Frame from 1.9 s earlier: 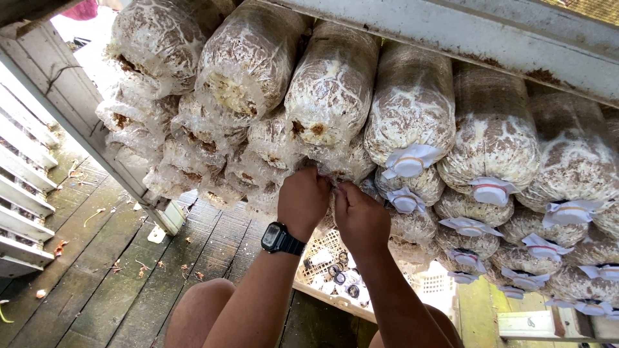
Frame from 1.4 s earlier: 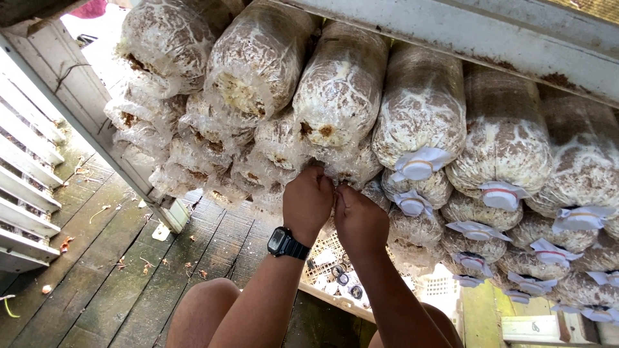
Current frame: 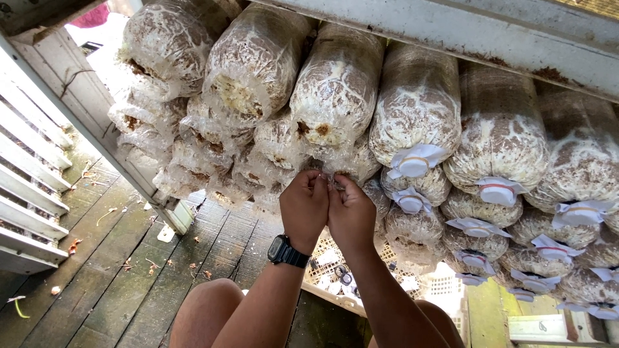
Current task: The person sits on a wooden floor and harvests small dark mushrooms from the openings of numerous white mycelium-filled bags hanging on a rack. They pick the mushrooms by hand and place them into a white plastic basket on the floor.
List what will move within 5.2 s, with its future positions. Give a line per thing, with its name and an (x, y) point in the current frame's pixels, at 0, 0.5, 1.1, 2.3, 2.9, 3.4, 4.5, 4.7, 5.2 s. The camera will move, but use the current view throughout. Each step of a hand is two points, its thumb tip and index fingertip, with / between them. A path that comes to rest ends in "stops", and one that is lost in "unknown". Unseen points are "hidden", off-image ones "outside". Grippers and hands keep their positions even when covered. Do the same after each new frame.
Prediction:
mycelium-filled plastic bag: (351, 164) (352, 165) (351, 165) (354, 164) (338, 169) (345, 169) (351, 166) stops
left hand: (319, 177)/(322, 177) (318, 169)/(326, 174) (320, 166)/(328, 168) (323, 177)/(321, 167) (320, 169)/(318, 169) (323, 166)/(322, 163) (326, 177)/(320, 198) stops
right hand: (332, 187)/(333, 180) (334, 189)/(326, 177) (328, 189)/(322, 171) (338, 199)/(327, 170) (354, 162)/(352, 160) (369, 168)/(367, 172) (353, 193)/(350, 193) (338, 191)/(336, 185) (348, 195)/(349, 192)

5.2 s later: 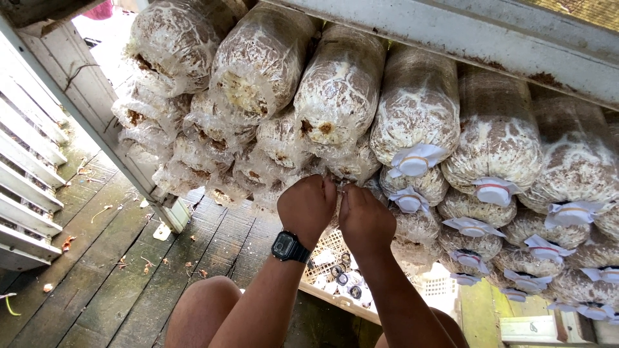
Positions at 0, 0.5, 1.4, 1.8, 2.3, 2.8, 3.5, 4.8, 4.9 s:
white paper cap: (409, 202) (409, 202) (419, 204) (420, 201) (419, 199) (415, 198) (417, 203) (373, 293) (368, 281)
left hand: (327, 180)/(321, 197) (344, 192)/(343, 191) (400, 203)/(403, 198) (404, 200)/(403, 200) (405, 198)/(403, 200) (403, 204)/(401, 212) (403, 211)/(403, 209) (366, 286)/(361, 285) (358, 285)/(354, 284)
right hand: (346, 193)/(347, 190) (351, 190)/(355, 189) (429, 210)/(422, 202) (421, 207)/(423, 203) (423, 205)/(419, 204) (417, 205)/(416, 199) (418, 212)/(419, 211) (371, 284)/(370, 283) (369, 281)/(367, 280)

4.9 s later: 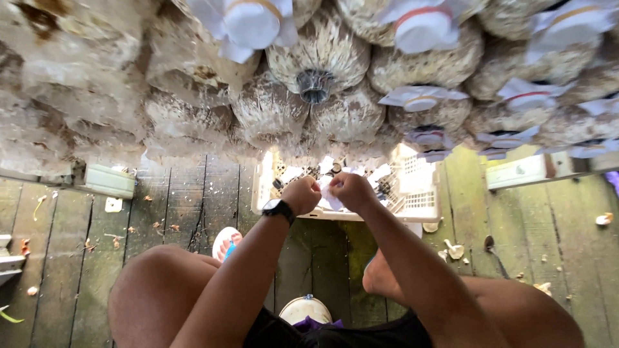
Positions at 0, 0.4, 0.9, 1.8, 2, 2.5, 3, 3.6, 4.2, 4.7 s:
black plastic neck ring: (314, 84) (314, 84) (314, 84) (315, 87) (318, 84) (313, 82) (317, 83) (315, 84) (327, 122) hidden
left hand: (322, 196)/(319, 196) (310, 202)/(306, 203) (324, 186)/(319, 190) (287, 82)/(288, 79) (289, 87)/(293, 65) (287, 103)/(285, 103) (266, 93)/(289, 84) (296, 109)/(291, 86) (310, 148)/(297, 132) (296, 135)/(298, 116)
right hand: (331, 190)/(331, 188) (329, 194)/(322, 190) (327, 195)/(326, 193) (330, 93)/(326, 98) (324, 105)/(321, 105) (329, 111)/(333, 90) (336, 114)/(328, 93) (324, 112)/(333, 89) (348, 108)/(342, 111) (318, 157)/(313, 156)

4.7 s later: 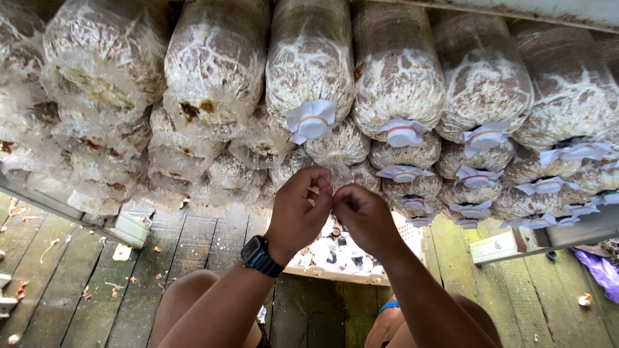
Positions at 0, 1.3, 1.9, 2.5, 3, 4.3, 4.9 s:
left hand: (326, 187)/(328, 176) (314, 259)/(315, 260) (323, 246)/(319, 243) (324, 178)/(328, 164) (328, 167)/(325, 176) (323, 175)/(315, 195) (320, 166)/(329, 156)
right hand: (336, 206)/(332, 204) (343, 252)/(346, 261) (326, 249)/(324, 242) (343, 177)/(344, 164) (341, 162)/(341, 160) (340, 178)/(350, 202) (339, 176)/(349, 159)

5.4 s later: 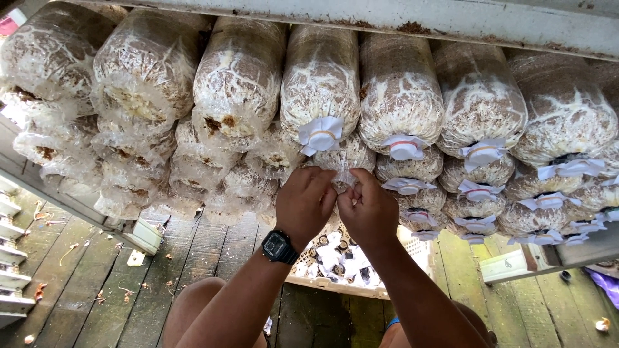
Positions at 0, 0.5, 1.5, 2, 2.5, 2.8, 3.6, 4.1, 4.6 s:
left hand: (326, 183)/(334, 173) (333, 180)/(338, 171) (331, 173)/(336, 171) (330, 179)/(329, 171) (335, 172)/(337, 165) (329, 165)/(333, 167) (330, 164)/(333, 171) (324, 168)/(332, 170) (316, 166)/(325, 183)
right hand: (354, 191)/(353, 173) (351, 182)/(346, 172) (360, 187)/(356, 175) (353, 179)/(347, 173) (355, 172)/(347, 170) (357, 168)/(349, 170) (363, 174)/(352, 180) stops

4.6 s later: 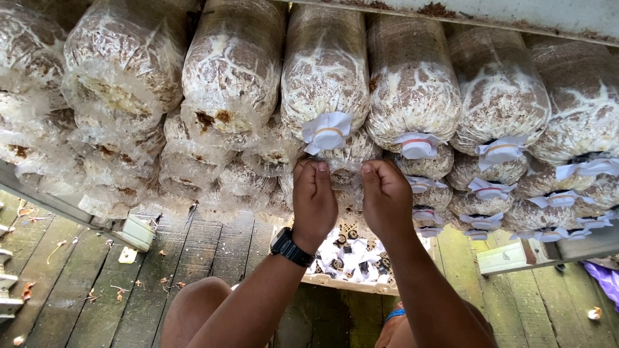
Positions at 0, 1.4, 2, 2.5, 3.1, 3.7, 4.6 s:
left hand: (319, 163)/(329, 182) (327, 166)/(336, 159) (323, 168)/(331, 168) (331, 163)/(335, 164) (329, 164)/(333, 162) (325, 183)/(331, 184) (332, 188)/(332, 194)
right hand: (370, 167)/(358, 176) (360, 171)/(353, 178) (347, 170)/(346, 165) (354, 163)/(348, 158) (355, 161)/(350, 158) (354, 194)/(351, 194) (351, 182)/(357, 179)

